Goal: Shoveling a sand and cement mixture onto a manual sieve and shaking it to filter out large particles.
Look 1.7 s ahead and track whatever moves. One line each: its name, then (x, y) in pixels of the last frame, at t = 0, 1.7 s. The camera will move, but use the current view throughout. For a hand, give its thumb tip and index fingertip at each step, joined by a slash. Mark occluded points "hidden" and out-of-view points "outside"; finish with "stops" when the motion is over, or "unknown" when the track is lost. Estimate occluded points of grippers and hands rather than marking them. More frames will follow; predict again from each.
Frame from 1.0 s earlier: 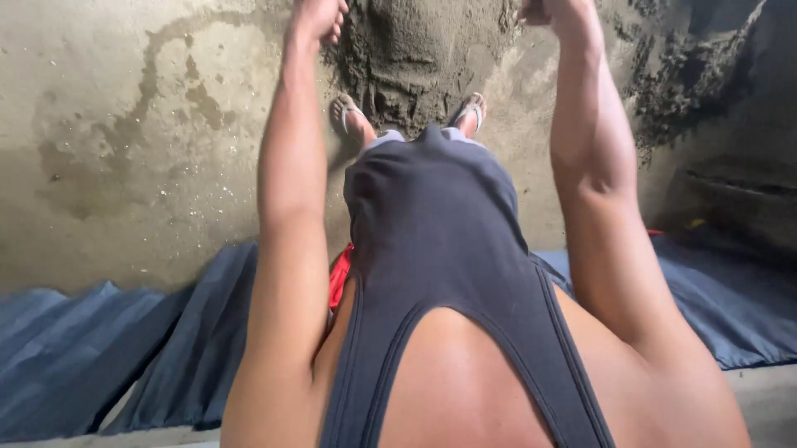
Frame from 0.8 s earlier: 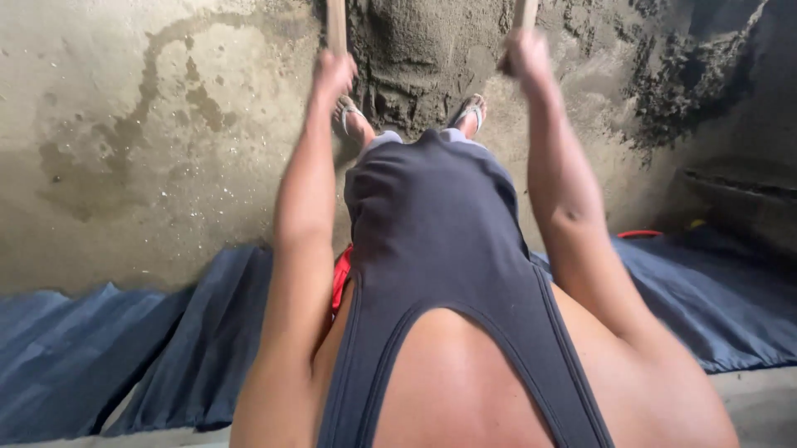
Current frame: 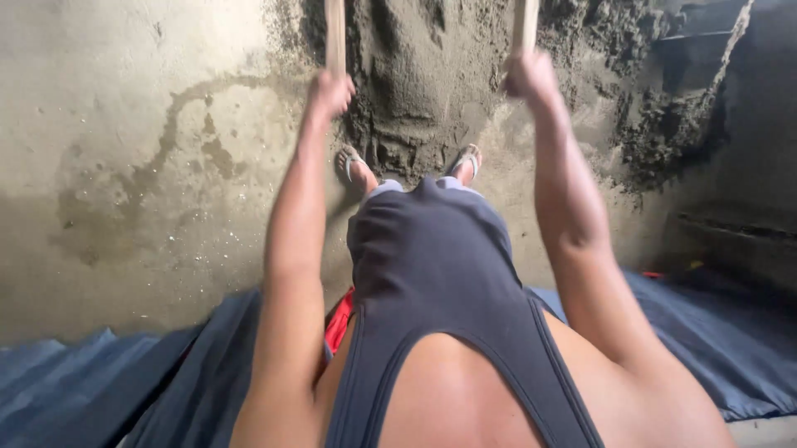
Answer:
manual sieve with wooden handles: (527, 25) (524, 66)
right hand: (512, 58)/(504, 69) (527, 73)/(528, 73)

